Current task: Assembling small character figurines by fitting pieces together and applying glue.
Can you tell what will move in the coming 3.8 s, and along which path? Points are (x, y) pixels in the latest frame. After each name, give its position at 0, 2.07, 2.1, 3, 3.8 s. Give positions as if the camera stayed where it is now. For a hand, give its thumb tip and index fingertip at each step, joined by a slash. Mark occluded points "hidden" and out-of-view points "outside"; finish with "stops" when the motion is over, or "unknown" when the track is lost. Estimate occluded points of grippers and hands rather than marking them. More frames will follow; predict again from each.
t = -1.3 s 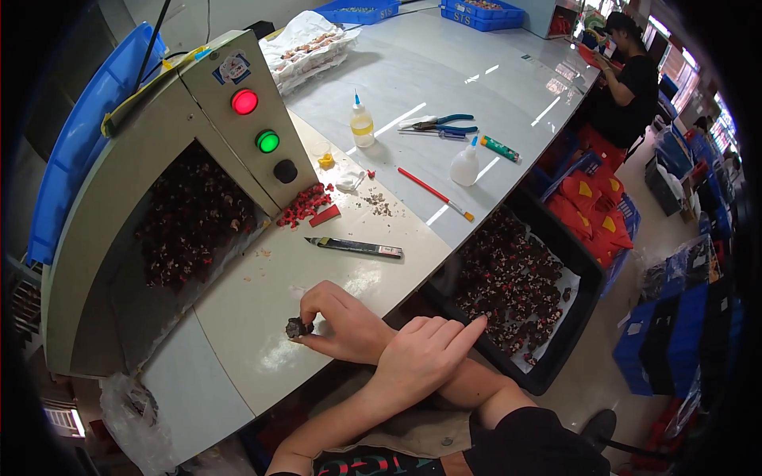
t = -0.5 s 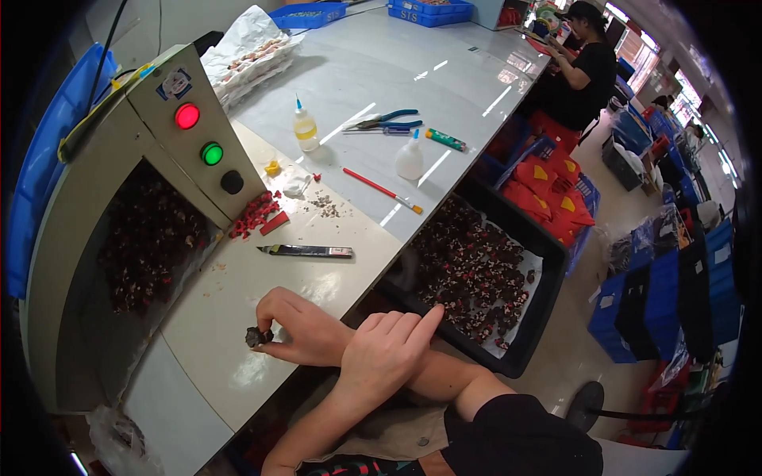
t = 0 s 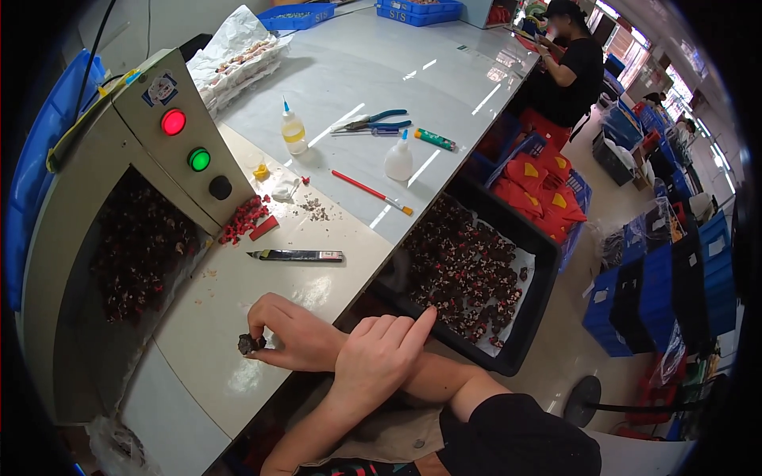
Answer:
small brown monkey figurine: (250, 344) (252, 337) (251, 338) (299, 370) (336, 399)
left hand: (410, 340)/(427, 309) outside outside (276, 406)/(288, 379) (313, 395)/(341, 380)
right hand: (254, 354)/(258, 334) (254, 349)/(259, 327) (253, 349)/(258, 327) (299, 381)/(307, 360) (349, 404)/(338, 381)

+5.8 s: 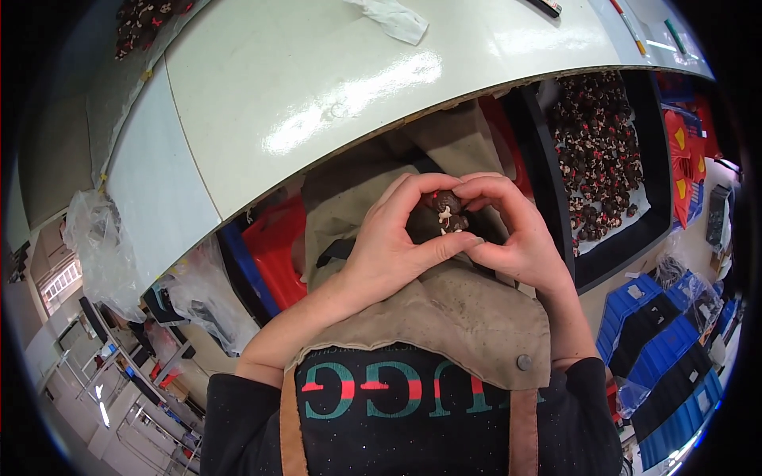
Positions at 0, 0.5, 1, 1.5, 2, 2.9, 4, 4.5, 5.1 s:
small brown monkey figurine: (448, 212) (450, 210) (450, 215) (509, 167) hidden hidden hidden hidden hidden
small brown monkey figurine: hidden hidden hidden hidden hidden hidden hidden (447, 207) (434, 223)
left hand: (468, 241)/(455, 182) (464, 246)/(452, 172) (464, 246)/(458, 176) (449, 224)/(443, 163) (369, 247)/(407, 190) unknown
right hand: (465, 244)/(462, 193) (459, 237)/(462, 186) (462, 242)/(464, 202) (515, 191)/(521, 177) (519, 145)/(514, 138) (420, 150)/(421, 136) (415, 148)/(415, 134) (453, 219)/(460, 171) (427, 257)/(442, 208)

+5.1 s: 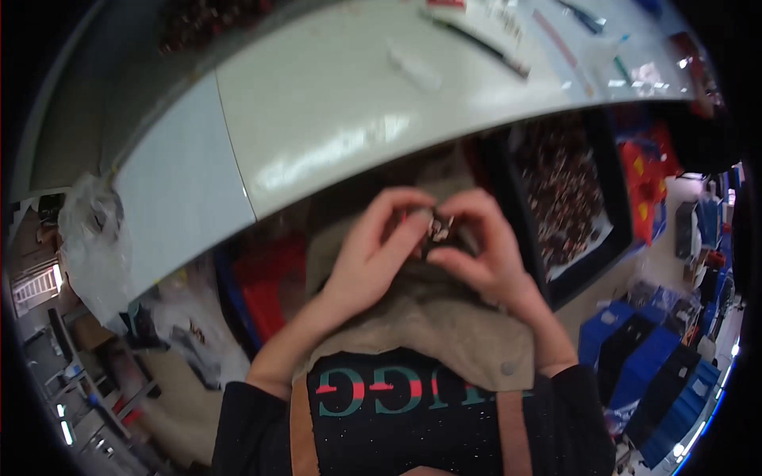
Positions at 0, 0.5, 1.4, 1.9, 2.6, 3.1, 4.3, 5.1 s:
left hand: (421, 221)/(426, 204) (429, 215)/(442, 206) (417, 199)/(438, 210) (420, 210)/(438, 213) (429, 238)/(439, 208) (425, 221)/(436, 202) (419, 224)/(433, 199) (416, 209)/(430, 193)
right hand: (433, 255)/(444, 216) (439, 250)/(454, 217) (435, 247)/(446, 224) (437, 248)/(448, 226) (440, 248)/(453, 227) (444, 247)/(452, 223) (448, 232)/(447, 217) (446, 236)/(450, 218)

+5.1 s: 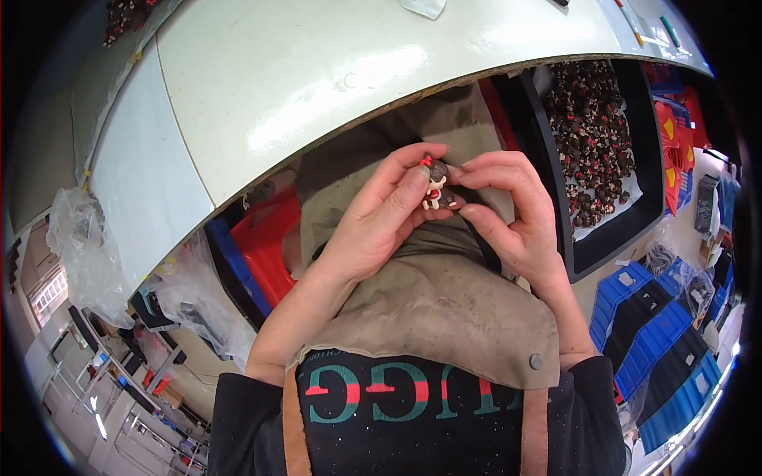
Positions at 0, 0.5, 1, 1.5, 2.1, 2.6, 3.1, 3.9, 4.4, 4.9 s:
small brown monkey figurine: (437, 186) (445, 183) (439, 188) (439, 181) (439, 180) (447, 183) (448, 187) (452, 181) (449, 179) (454, 190)
left hand: (421, 170)/(441, 143) (426, 167)/(451, 152) (415, 160)/(455, 155) (405, 159)/(462, 172) (405, 157)/(460, 168) (419, 168)/(459, 165) (419, 167)/(463, 166) (414, 161)/(472, 175) (418, 162)/(470, 176) (433, 182)/(475, 182)
right hand: (464, 205)/(469, 182) (452, 214)/(468, 183) (446, 203)/(456, 162) (445, 198)/(454, 158) (439, 195)/(442, 161) (444, 198)/(443, 161) (448, 202)/(446, 167) (449, 195)/(451, 158) (437, 201)/(451, 165) (464, 203)/(455, 167)

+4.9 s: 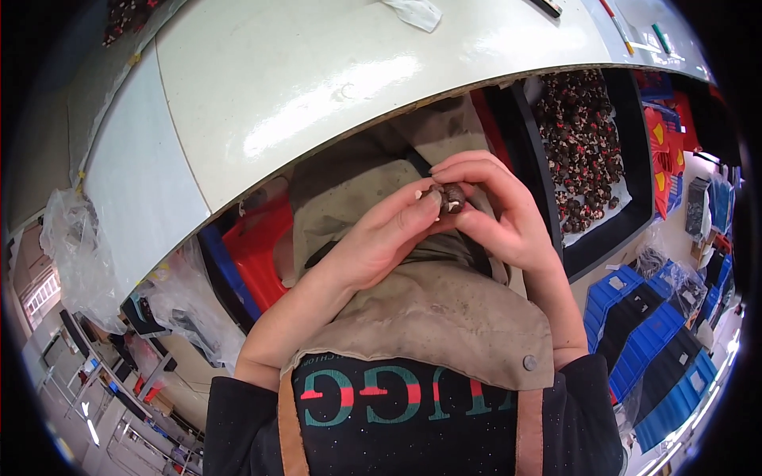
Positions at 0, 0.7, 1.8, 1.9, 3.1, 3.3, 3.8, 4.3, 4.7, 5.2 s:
small brown monkey figurine: (446, 199) (458, 216) (451, 219) (452, 214) (418, 225) (416, 226) (416, 224) (416, 222) (419, 216) (425, 218)
white glue bottle with blue tip: (637, 8) (637, 8) (637, 8) (637, 8) (544, 242) (527, 246) (515, 243) (515, 247) (515, 240) (656, 74)
left hand: (427, 191)/(467, 191) (457, 240)/(470, 186) (455, 233)/(467, 191) (453, 237)/(464, 192) (427, 261)/(427, 190) (426, 262)/(427, 195) (426, 256)/(425, 189) (429, 250)/(426, 191) (433, 242)/(427, 188) (428, 236)/(443, 188)
right hand: (456, 211)/(447, 176) (479, 215)/(465, 196) (547, 162)/(542, 142) (586, 136)/(584, 116) (522, 300)/(540, 222) (506, 286)/(530, 232) (493, 275)/(522, 233) (500, 279)/(536, 236) (503, 274)/(536, 231) (646, 75)/(643, 60)

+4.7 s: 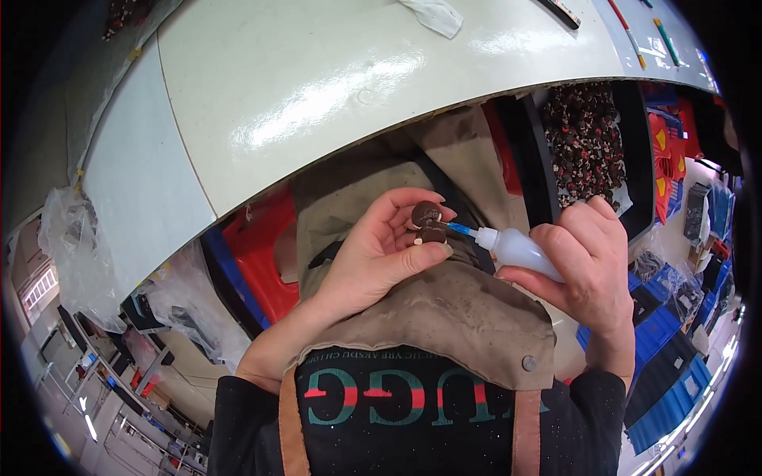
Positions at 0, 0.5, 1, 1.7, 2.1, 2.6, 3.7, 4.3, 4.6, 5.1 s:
small brown monkey figurine: (429, 224) (436, 228) (482, 76) (470, 27) (475, 23) (479, 29) (484, 30) (489, 29) (499, 35) (485, 32)
white glue bottle with blue tip: (523, 251) (669, 93) hidden hidden hidden hidden hidden hidden hidden hidden
left hand: (443, 251)/(437, 195) (439, 246)/(454, 197) (481, 42)/(494, 70) outside/(493, 24) outside/(492, 17) outside/(493, 21) outside/(498, 28) unknown
right hand: (509, 283)/(543, 243) (659, 94)/(656, 77) unknown

